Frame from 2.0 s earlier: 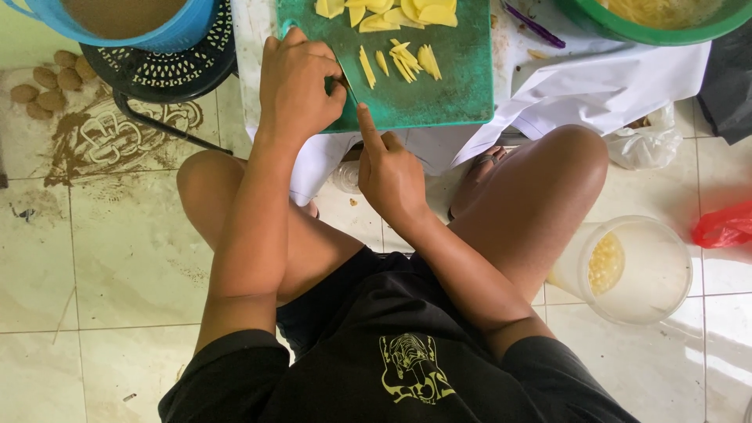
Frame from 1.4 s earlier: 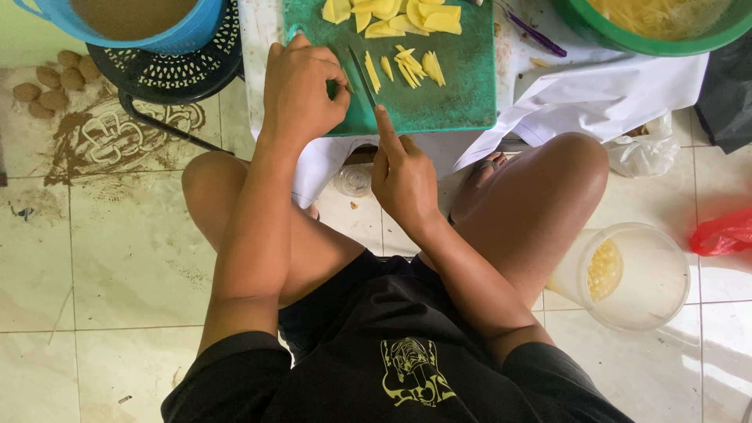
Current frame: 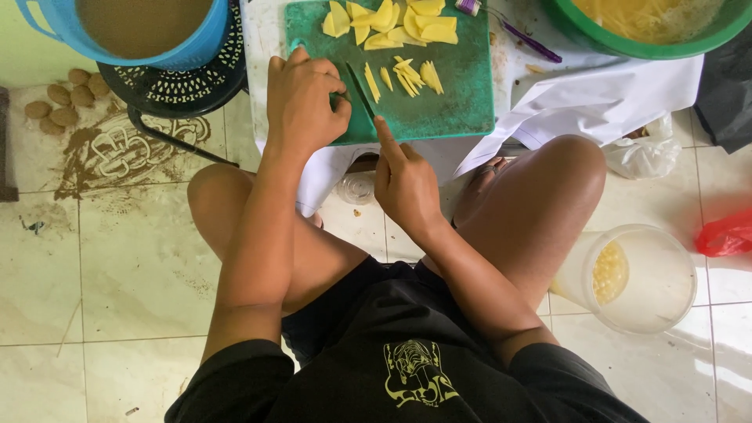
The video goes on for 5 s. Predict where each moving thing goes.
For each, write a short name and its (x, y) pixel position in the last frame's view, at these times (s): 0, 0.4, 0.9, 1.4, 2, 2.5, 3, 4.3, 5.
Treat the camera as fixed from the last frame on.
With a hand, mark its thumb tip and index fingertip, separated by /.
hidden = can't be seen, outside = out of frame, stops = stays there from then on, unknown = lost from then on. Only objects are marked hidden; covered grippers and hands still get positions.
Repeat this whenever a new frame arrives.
black-handled kitchen knife: (370, 114) (363, 122) (394, 121) (400, 117) (450, 93) (424, 105) (374, 128) (364, 124) (364, 120)
yellow potato slice: hidden hidden hidden hidden hidden (345, 79) (350, 105) stops
left hand: (336, 95)/(339, 98) (300, 71)/(308, 61) (378, 111)/(379, 97) (353, 64)/(361, 50) (368, 35)/(370, 31) (335, 70)/(355, 64) (342, 92)/(338, 53) (340, 106)/(344, 108) (341, 106)/(344, 109)
right hand: (386, 158)/(380, 119) (381, 163)/(372, 127) (411, 157)/(398, 127) (419, 155)/(407, 124) (455, 131)/(457, 95) (431, 140)/(428, 105) (388, 163)/(382, 128) (381, 167)/(370, 129) (380, 162)/(370, 126)

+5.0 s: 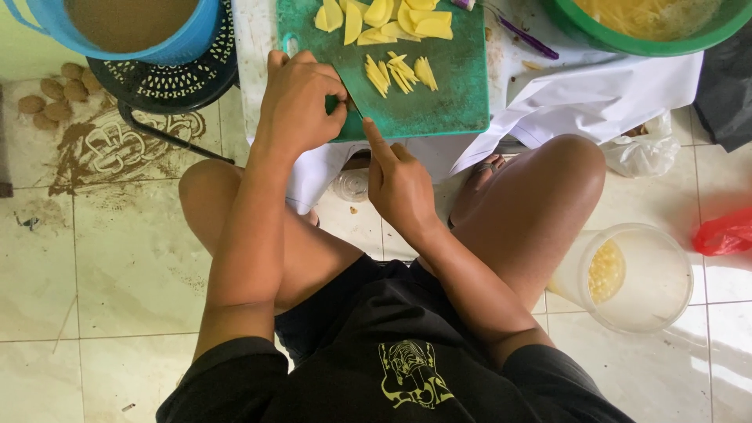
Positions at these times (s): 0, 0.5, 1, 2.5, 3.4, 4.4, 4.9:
left hand: (338, 101)/(341, 104) (337, 102)/(339, 102) (338, 101)/(340, 99) (335, 101)/(337, 104) (331, 102)/(333, 100) (316, 100)/(323, 101) (323, 105)/(332, 102)

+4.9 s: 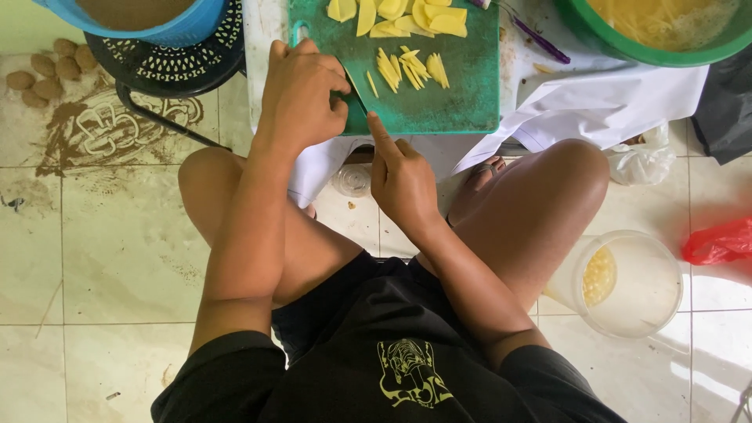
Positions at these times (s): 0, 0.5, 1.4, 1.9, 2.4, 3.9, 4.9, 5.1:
black-handled kitchen knife: (365, 109) (378, 109) (417, 108) (421, 103) (444, 91) (442, 88) (399, 104) (424, 100)
half-moon yellow potato slice: hidden hidden hidden hidden hidden (347, 40) (346, 87) (338, 89)
bunch of thin potato strips: (411, 68) (411, 68) (411, 68) (411, 68) (411, 68) (411, 68) (413, 72) (433, 68)
left hand: (333, 96)/(342, 93) (320, 80)/(333, 85) (387, 107)/(393, 79) (358, 65)/(370, 45) (365, 35)/(352, 27) (349, 42)/(353, 35) (333, 95)/(336, 91) (333, 87)/(333, 86)
right hand: (383, 153)/(375, 115) (393, 152)/(384, 114) (427, 140)/(418, 111) (428, 143)/(423, 107) (445, 131)/(448, 98) (443, 131)/(448, 96) (405, 153)/(404, 112) (424, 147)/(430, 105)

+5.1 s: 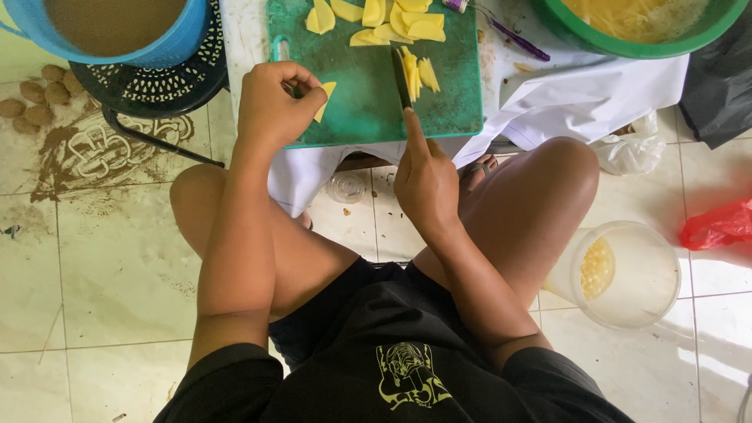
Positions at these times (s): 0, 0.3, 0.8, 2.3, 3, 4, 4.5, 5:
black-handled kitchen knife: (407, 105) (429, 103) (372, 124) (360, 120) (351, 125) (364, 116) (357, 124) (348, 110)
half-moon yellow potato slice: (323, 99) (327, 92) (337, 102) (342, 109) stops
bunch of thin potato strips: (414, 74) (440, 72) stops
left hand: (317, 96)/(318, 95) (320, 94)/(314, 83) (326, 105)/(324, 104) (327, 105)/(328, 111) (329, 106)/(326, 114) (333, 108)/(333, 114) (333, 107)/(332, 110) (331, 106)/(330, 108)
right hand: (410, 150)/(413, 110) (433, 148)/(433, 109) (387, 164)/(384, 126) (376, 169)/(369, 126) (368, 174)/(359, 132) (377, 165)/(372, 123) (375, 171)/(362, 129) (368, 156)/(356, 112)

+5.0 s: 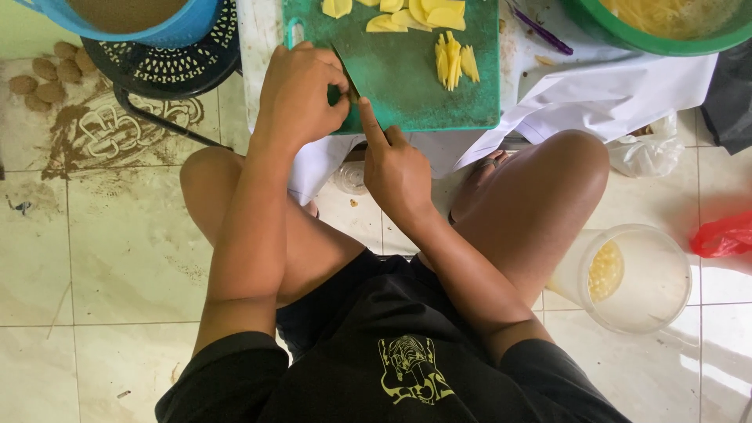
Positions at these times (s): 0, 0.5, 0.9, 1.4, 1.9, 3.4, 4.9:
half-moon yellow potato slice: (353, 97) (353, 97) (352, 98) (351, 97) (352, 97) (351, 93) (342, 86)
right hand: (377, 146)/(367, 101) (384, 154)/(375, 113) (377, 160)/(366, 117) (376, 149)/(366, 105) (379, 156)/(367, 113) (374, 157)/(365, 115) (368, 151)/(357, 108)

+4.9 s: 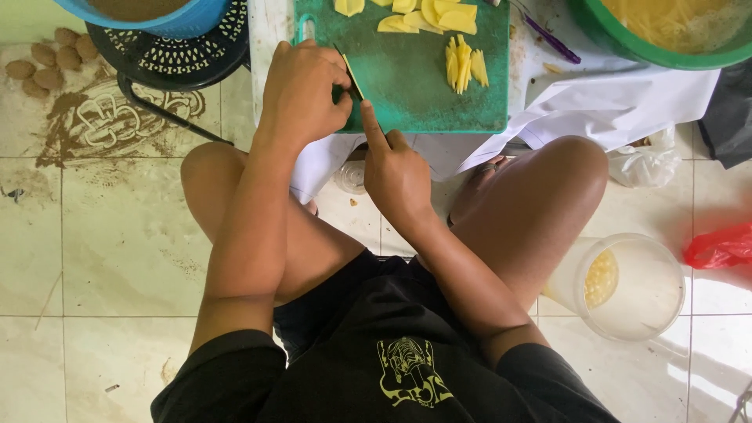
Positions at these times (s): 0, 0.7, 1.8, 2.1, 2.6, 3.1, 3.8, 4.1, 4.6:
black-handled kitchen knife: (362, 100) (388, 97) (465, 104) (450, 111) (516, 89) (546, 92) (539, 92) (536, 93) (446, 99)
yellow potato wedge slice: hidden hidden hidden hidden outside outside outside outside (360, 113)
left hand: (340, 89)/(345, 90) (315, 59)/(319, 61) (436, 110)/(453, 78) (437, 112)/(462, 84) (403, 33)/(404, 1) (416, 6)/outside (413, 12)/outside (400, 3)/outside (354, 53)/(367, 57)
right hand: (377, 149)/(369, 104) (406, 143)/(396, 100) (466, 143)/(468, 111) (451, 147)/(452, 113) (523, 129)/(536, 87) (551, 127)/(534, 99) (544, 124)/(529, 100) (543, 122)/(526, 101) (461, 131)/(449, 110)

